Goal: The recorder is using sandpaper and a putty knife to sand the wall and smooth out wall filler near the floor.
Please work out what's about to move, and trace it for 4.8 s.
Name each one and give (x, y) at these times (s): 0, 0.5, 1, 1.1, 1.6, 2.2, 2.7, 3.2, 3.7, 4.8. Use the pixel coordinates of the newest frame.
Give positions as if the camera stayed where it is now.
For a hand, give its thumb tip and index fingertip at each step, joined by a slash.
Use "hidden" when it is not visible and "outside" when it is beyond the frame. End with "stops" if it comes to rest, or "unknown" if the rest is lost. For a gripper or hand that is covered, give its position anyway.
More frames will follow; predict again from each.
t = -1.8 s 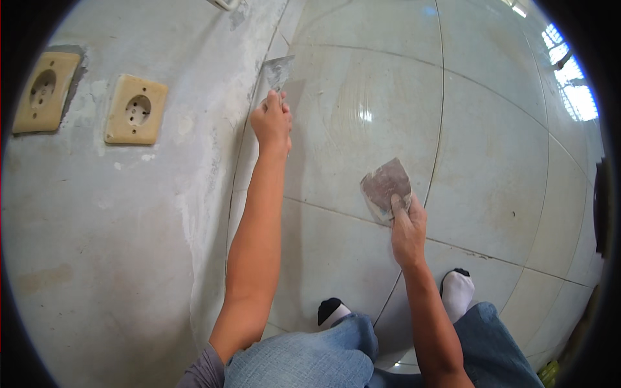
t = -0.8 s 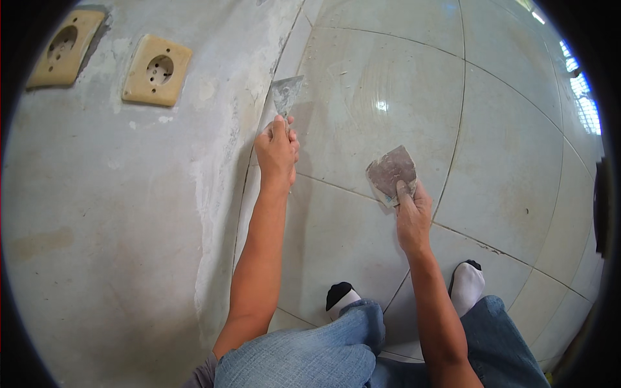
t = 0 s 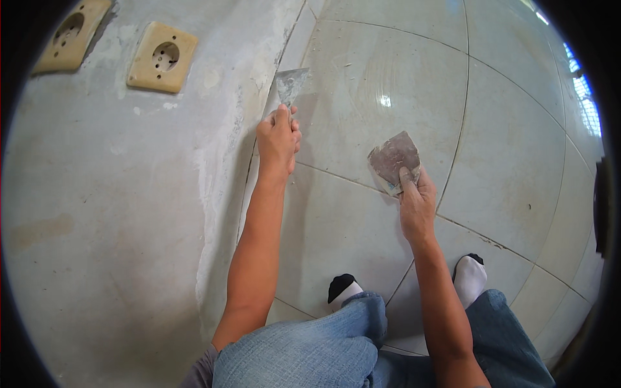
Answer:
metal putty knife: (288, 89) (288, 89) (287, 108) (283, 112) (273, 152) (277, 216) (279, 217) (280, 220) (289, 225) (284, 224)
piece of sandpaper: (394, 162) (392, 160) (396, 162) (395, 163) (334, 79) (269, 58) (257, 89) (224, 151) (265, 68) (264, 82)
left hand: (282, 105)/(296, 113) (279, 106)/(294, 115) (280, 126)/(294, 131) (274, 132)/(290, 136) (264, 173)/(277, 178) (265, 234)/(275, 242) (267, 238)/(278, 245) (267, 242)/(277, 252) (274, 244)/(286, 251) (278, 242)/(290, 245)
right hand: (404, 168)/(394, 157) (401, 168)/(391, 157) (404, 169)/(396, 157) (403, 169)/(394, 158) (339, 83)/(336, 75) (253, 84)/(275, 61) (251, 120)/(260, 94) (240, 152)/(242, 122) (262, 91)/(268, 70) (255, 94)/(266, 69)

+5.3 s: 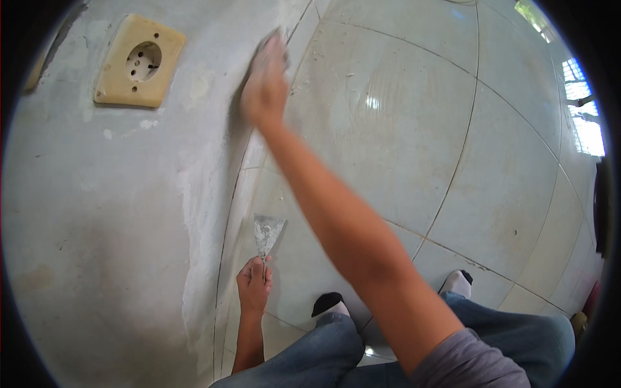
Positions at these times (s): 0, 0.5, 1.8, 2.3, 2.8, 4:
metal putty knife: (266, 237) (266, 244) (266, 247) (259, 248) (266, 255) (249, 252)
piece of sandpaper: (272, 50) (300, 10) (224, 38) (261, 134) (280, 112) (282, 101)
left hand: (255, 261)/(267, 263) (254, 267)/(266, 269) (254, 268)/(265, 271) (254, 270)/(262, 269) (258, 274)/(266, 275) (249, 271)/(254, 270)
right hand: (255, 68)/(270, 44) (290, 10)/(295, 7) (214, 63)/(218, 31) (255, 155)/(261, 130) (282, 120)/(285, 103) (269, 108)/(284, 88)

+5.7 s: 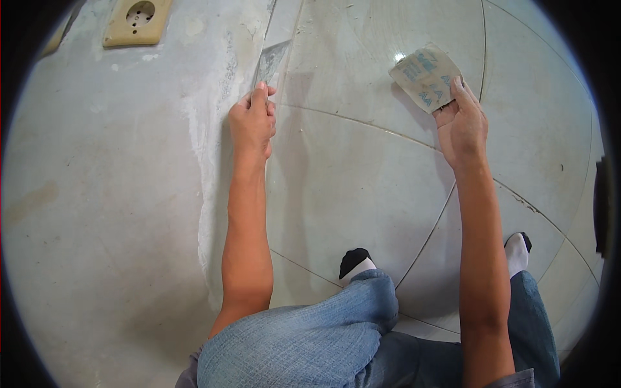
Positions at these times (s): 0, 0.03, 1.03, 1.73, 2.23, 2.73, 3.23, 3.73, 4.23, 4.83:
metal putty knife: (269, 66) (268, 68) (267, 73) (273, 76) (267, 110) (267, 118) (263, 106) (258, 144) (265, 102) (260, 114)
piece of sandpaper: (427, 80) (427, 79) (425, 85) (421, 86) (412, 89) (416, 93) (419, 95) (423, 92) (422, 92) (427, 92)
left hand: (264, 85)/(277, 96) (263, 87)/(276, 98) (263, 94)/(277, 104) (270, 98)/(283, 109) (266, 137)/(283, 145) (266, 146)/(281, 155) (257, 131)/(272, 140) (253, 168)/(268, 176) (259, 124)/(274, 135) (253, 138)/(268, 148)
right hand: (460, 76)/(438, 66) (460, 77)/(439, 67) (462, 87)/(439, 75) (450, 85)/(430, 75) (442, 86)/(421, 77) (448, 92)/(427, 82) (452, 95)/(430, 85) (458, 94)/(438, 83) (455, 92)/(434, 82) (462, 92)/(440, 81)

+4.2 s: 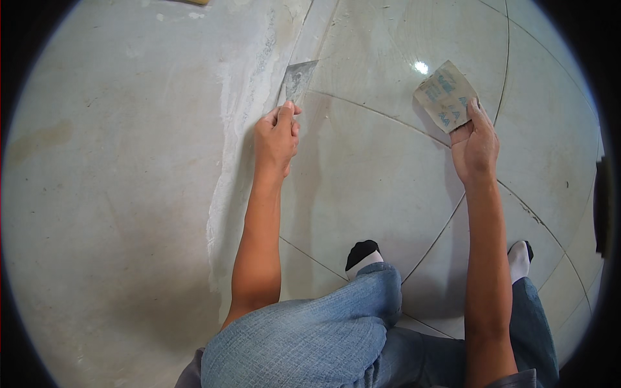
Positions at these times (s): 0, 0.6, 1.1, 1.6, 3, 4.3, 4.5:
metal putty knife: (296, 83) (290, 94) (295, 94) (292, 88) (314, 39) (307, 72) (299, 104)
left hand: (288, 103)/(300, 117) (280, 116)/(293, 129) (287, 120)/(299, 133) (285, 108)/(296, 120) (312, 59)/(322, 73) (305, 97)/(318, 110) (299, 127)/(313, 137)

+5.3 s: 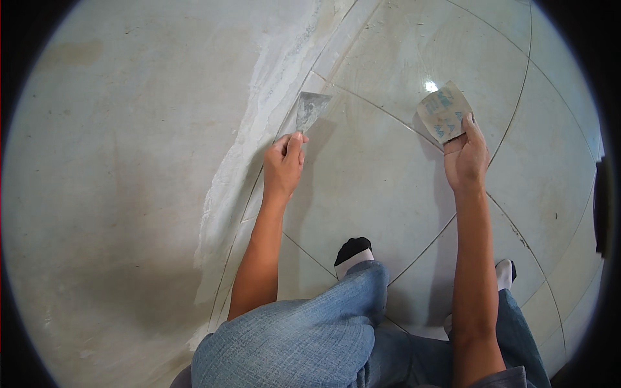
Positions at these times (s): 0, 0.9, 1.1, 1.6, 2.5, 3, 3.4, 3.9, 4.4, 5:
metal putty knife: (308, 113) (300, 196) (282, 211) (257, 223) (256, 80) (313, 74) (345, 98) (300, 84) (271, 151) (270, 207)
piece of sandpaper: (444, 113) (338, 41) (298, 82) (357, 96) (322, 147) (365, 100) (350, 152) (336, 138) (353, 78) (357, 54)
left hand: (299, 136)/(309, 147) (287, 217)/(297, 222) (279, 223)/(289, 228) (247, 244)/(255, 247) (278, 122)/(274, 97) (324, 114)/(321, 106) (338, 145)/(327, 142) (326, 120)/(328, 115) (277, 192)/(279, 186) (269, 241)/(271, 237)
right hand: (472, 116)/(456, 103) (314, 61)/(330, 47) (282, 98)/(297, 75) (393, 93)/(371, 79) (340, 119)/(322, 123) (373, 99)/(370, 93) (363, 123)/(359, 125) (337, 157)/(338, 119) (351, 82)/(357, 71) (348, 47)/(364, 34)

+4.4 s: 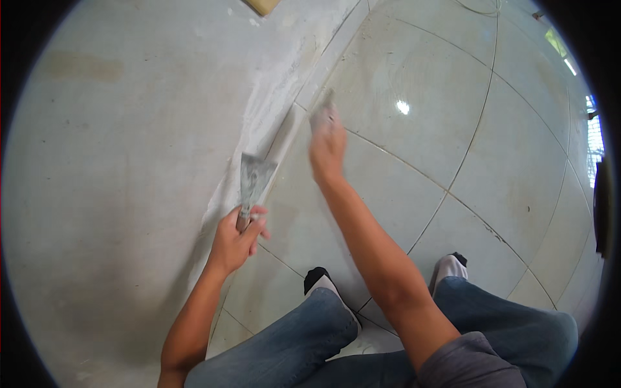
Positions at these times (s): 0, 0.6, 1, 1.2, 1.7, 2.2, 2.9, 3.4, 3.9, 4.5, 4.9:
metal putty knife: (253, 183) (254, 235) (253, 233) (258, 234) (261, 231) (265, 231) (272, 222) (279, 227) (271, 233) (272, 239) (276, 243)
piece of sandpaper: (323, 111) (327, 89) (263, 90) (294, 55) (266, 79) (245, 85) (280, 63) (322, 50) (296, 24) (310, 92) (338, 57)
left hand: (261, 220)/(262, 214) (256, 266)/(257, 262) (258, 264)/(258, 261) (261, 266)/(262, 263) (262, 263)/(262, 260) (264, 262)/(264, 260) (269, 254)/(268, 252) (274, 259)/(273, 257) (267, 264)/(266, 262) (266, 267)/(267, 267) (267, 268)/(267, 268)
right hand: (321, 115)/(326, 103) (319, 83)/(333, 70) (260, 100)/(275, 81) (297, 62)/(299, 55) (260, 99)/(269, 80) (268, 98)/(263, 67) (282, 85)/(281, 55) (308, 67)/(310, 42) (304, 52)/(300, 23) (303, 115)/(309, 91) (320, 84)/(335, 64)

